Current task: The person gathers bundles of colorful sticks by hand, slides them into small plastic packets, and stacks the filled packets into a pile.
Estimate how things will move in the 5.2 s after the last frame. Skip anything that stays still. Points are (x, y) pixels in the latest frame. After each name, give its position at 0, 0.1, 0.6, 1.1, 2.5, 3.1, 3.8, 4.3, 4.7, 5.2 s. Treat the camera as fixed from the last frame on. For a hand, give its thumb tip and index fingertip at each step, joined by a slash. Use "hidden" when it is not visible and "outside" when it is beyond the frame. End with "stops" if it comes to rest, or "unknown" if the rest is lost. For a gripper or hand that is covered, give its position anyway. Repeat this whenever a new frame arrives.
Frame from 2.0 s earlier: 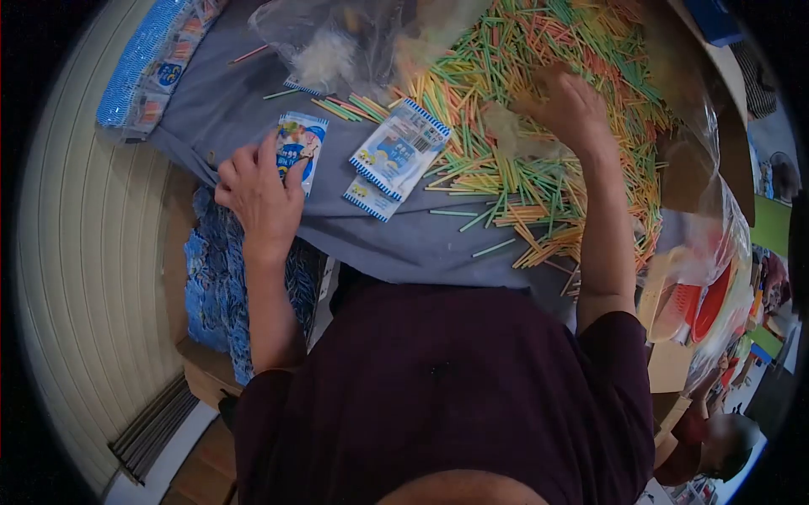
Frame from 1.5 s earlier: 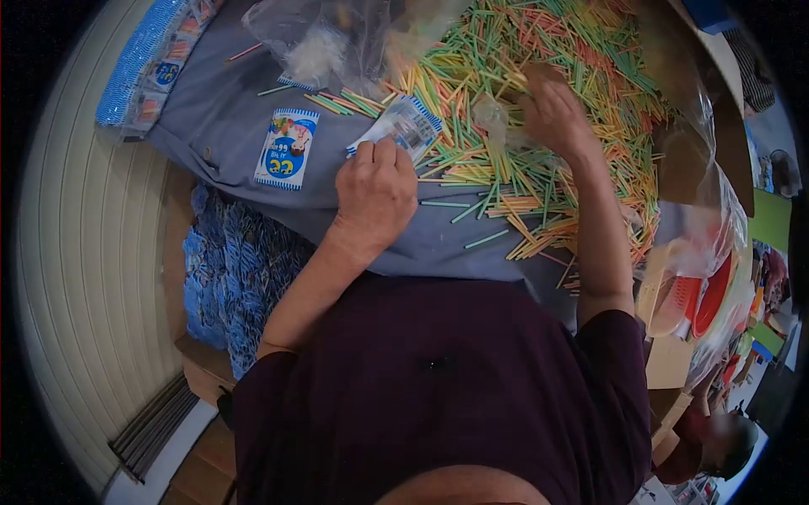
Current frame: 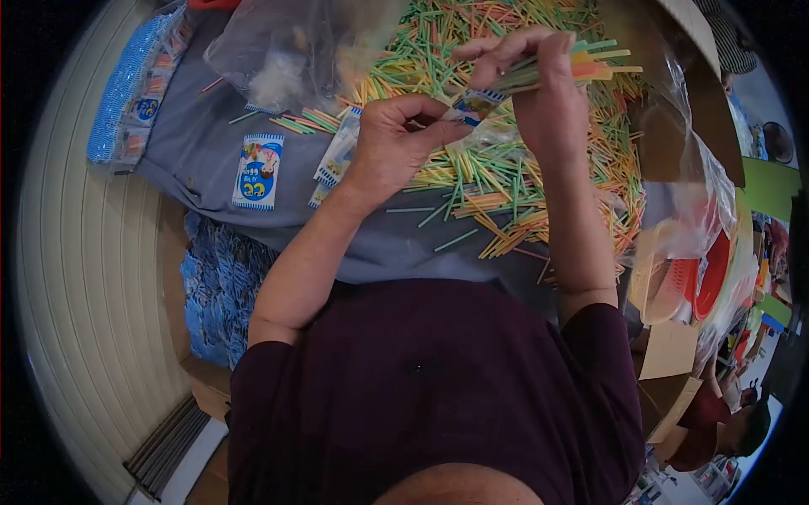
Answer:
blue and white candy packet: (473, 107) (483, 103) (509, 113) (449, 94) (257, 170) stops
blue and white candy packet: (339, 146) (339, 146) (339, 146) (339, 146) (356, 148) (349, 149) (348, 156) (364, 136) (351, 99) (382, 89)
bundle of colorful sticks: (571, 68) (563, 77) (550, 84) hidden hidden hidden hidden hidden hidden hidden
bundle of colorful sticks: hidden hidden hidden hidden hidden (544, 44) (508, 58) (507, 27) (409, 16) (438, 31)
left hand: (465, 130)/(460, 124) (468, 128)/(464, 120) (483, 106)/(489, 91) (420, 91)/(433, 80) (359, 191)/(357, 181) (355, 186)/(355, 170) (336, 190)/(335, 179) (337, 163)/(328, 161) (332, 131)/(326, 128) (356, 118)/(348, 113)
right hand: (578, 37)/(499, 58) (548, 47)/(484, 70) (497, 62)/(457, 51) (495, 93)/(487, 58) (524, 89)/(517, 57) (510, 47)/(512, 45) (470, 52)/(472, 66) outside/(471, 7) outside/(359, 16) outside/(392, 10)

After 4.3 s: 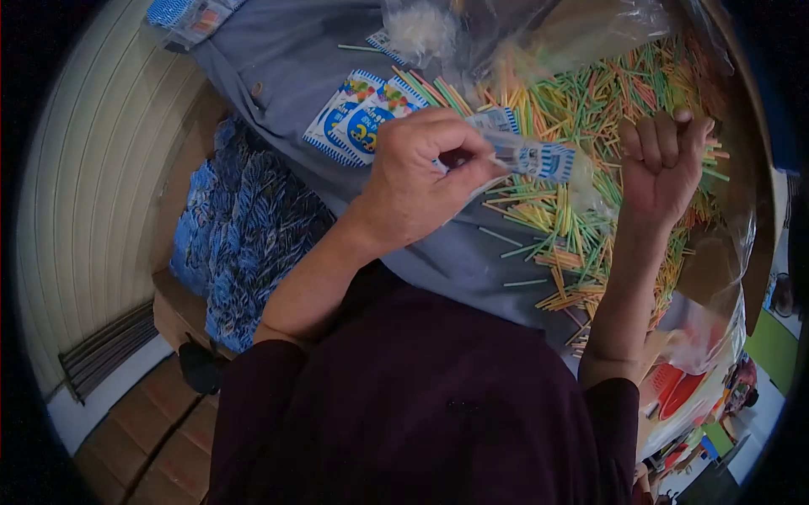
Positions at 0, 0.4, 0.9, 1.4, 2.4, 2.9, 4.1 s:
blue and white candy packet: (528, 158) (527, 108) (556, 118) (589, 143) (584, 185) (575, 176) (363, 117)
blue and white candy packet: (496, 124) (496, 124) (496, 124) (496, 124) (496, 124) (496, 124) (492, 144)
bundle of colorful sticks: (693, 151) (664, 104) (674, 134) (688, 176) (634, 210) hidden hidden
left hand: (489, 169)/(485, 163) (495, 130)/(491, 123) (523, 132)/(520, 122) (573, 159)/(569, 146) (587, 195)/(594, 172) (571, 170)/(575, 166) (479, 188)/(484, 170)
right hand: (709, 124)/(684, 119) (699, 86)/(627, 64) (730, 138)/(650, 83) (717, 170)/(622, 97) (593, 173)/(577, 113) (628, 192)/(643, 135) (642, 220)/(661, 187)

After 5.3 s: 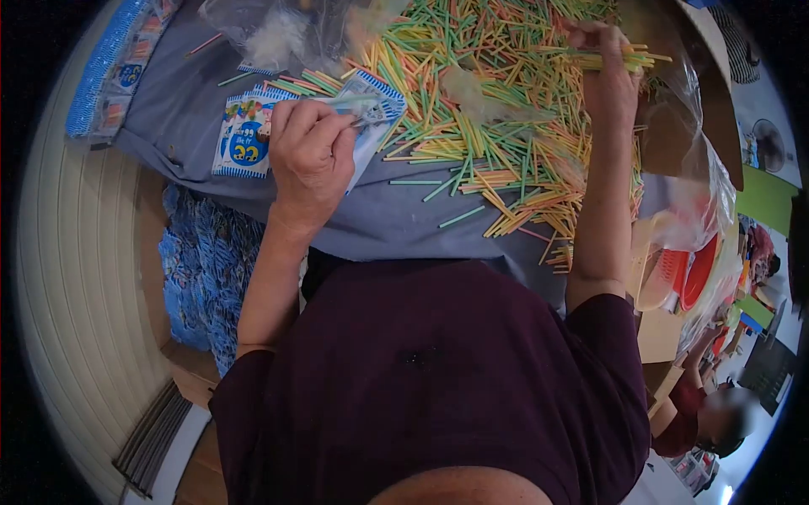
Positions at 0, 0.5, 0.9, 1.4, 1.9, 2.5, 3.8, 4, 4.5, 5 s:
blue and white candy packet: (358, 107) (395, 102) (490, 72) (506, 68) (508, 48) (517, 39) (267, 126) (266, 135) stops
blue and white candy packet: hidden (355, 112) (355, 112) (355, 112) (355, 112) (355, 112) (355, 112) (355, 112) (385, 112) (372, 114)
bundle of colorful sticks: (609, 58) (606, 62) (604, 65) (583, 51) (569, 29) hidden hidden hidden hidden hidden
left hand: (348, 125)/(349, 116) (368, 121)/(362, 113) (466, 97)/(460, 82) (493, 83)/(488, 75) (492, 65)/(489, 56) (507, 45)/(506, 34) (281, 117)/(250, 97) (377, 145)/(366, 114) (378, 141)/(370, 139) (357, 147)/(361, 133)
right hand: (607, 31)/(577, 23) (633, 43)/(576, 25) (598, 26)/(558, 20) (587, 19)/(493, 25) outside outside (564, 73)/(589, 59) (541, 69)/(576, 56) (576, 94)/(580, 78) (593, 74)/(595, 66)

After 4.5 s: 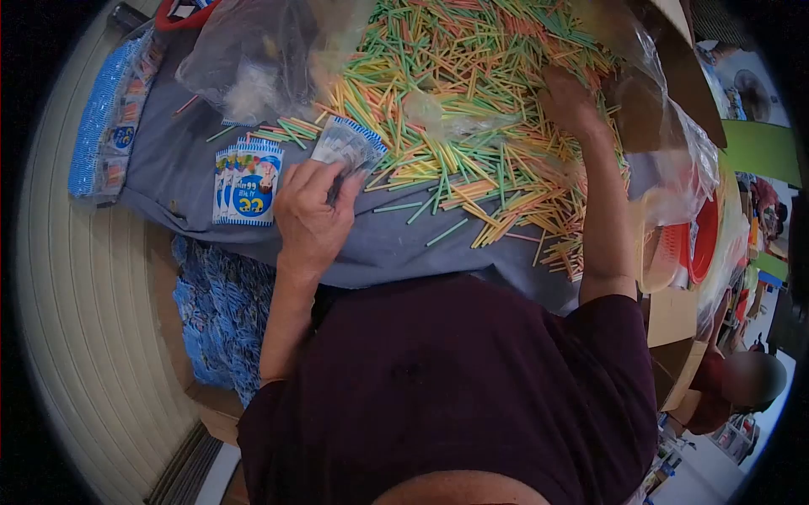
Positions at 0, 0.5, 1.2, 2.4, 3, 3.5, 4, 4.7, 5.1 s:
blue and white candy packet: (344, 151) (337, 154) (336, 152) (454, 92) (278, 172) (253, 186) stops
bundle of colorful sticks: hidden (573, 60) (550, 65) hidden hidden hidden hidden hidden hidden
left hand: (352, 175)/(345, 175) (335, 183)/(337, 170) (332, 185)/(332, 176) (433, 121)/(429, 108) (281, 185)/(278, 164) (356, 187)/(343, 165) (354, 184)/(358, 176) (343, 178)/(338, 172) (343, 190)/(340, 181)
right hand: (542, 90)/(544, 73) (552, 66)/(554, 58) (524, 60)/(514, 66) (485, 38)/(421, 20) (455, 79)/(447, 39) (504, 109)/(498, 80) (510, 90)/(510, 61) (483, 80)/(475, 66) (509, 121)/(500, 63)

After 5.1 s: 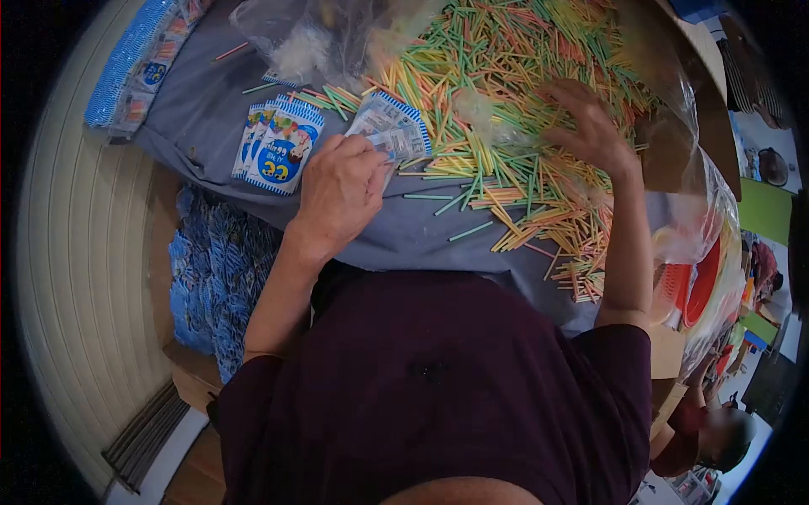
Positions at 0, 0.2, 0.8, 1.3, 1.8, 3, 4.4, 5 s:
blue and white candy packet: (386, 133) (389, 126) (390, 139) (390, 134) (519, 101) (531, 63) (411, 116) (296, 141)
bundle of colorful sticks: hidden hidden (569, 68) (584, 82) (647, 111) (573, 56) hidden hidden
left hand: (381, 168)/(381, 158) (378, 159)/(377, 156) (381, 169)/(377, 163) (374, 165)/(373, 157) (493, 126)/(478, 120) (518, 66)/(517, 58) (407, 138)/(402, 114) (301, 151)/(283, 136)
right hand: (548, 138)/(550, 81) (550, 141)/(549, 80) (560, 80)/(556, 66) (553, 64)/(538, 55) (668, 96)/(625, 68) (607, 28)/outside (429, 128)/(417, 87) (576, 88)/(600, 89)

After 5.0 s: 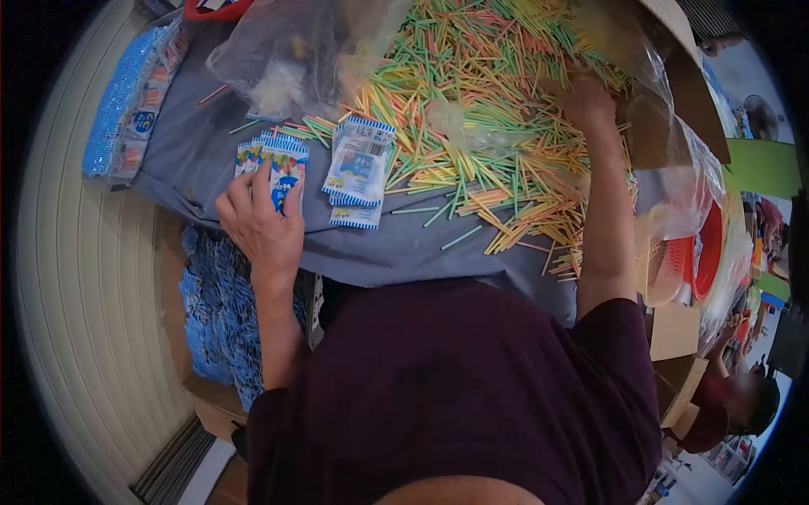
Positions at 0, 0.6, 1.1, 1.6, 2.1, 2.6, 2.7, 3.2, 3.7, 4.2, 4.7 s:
blue and white candy packet: (359, 160) (350, 166) (368, 165) (387, 148) (461, 123) (470, 106) (458, 104) (306, 176) stops
blue and white candy packet: hidden hidden hidden (340, 175) (340, 175) (340, 175) (340, 175) (340, 175) (340, 175) (378, 158) (389, 174)
bundle of colorful sticks: hidden hidden (542, 68) (579, 71) (530, 92) hidden hidden hidden hidden hidden hidden
left hand: (289, 183)/(269, 172) (375, 197)/(374, 191) (363, 187)/(366, 176) (376, 171)/(370, 167) (449, 145)/(437, 138) (460, 123)/(464, 105) (450, 123)/(454, 104) (310, 191)/(301, 180) (369, 191)/(355, 165) (384, 186)/(383, 174) (650, 290)/(655, 283)
right hand: (548, 80)/(572, 76) (573, 82)/(582, 60) (501, 65)/(499, 71) (546, 47)/(527, 40) (535, 57)/(458, 78) (485, 88)/(447, 28) (482, 82)/(449, 28) (399, 167)/(380, 124) (499, 121)/(504, 79) (505, 108)/(502, 95) (507, 105)/(486, 83)

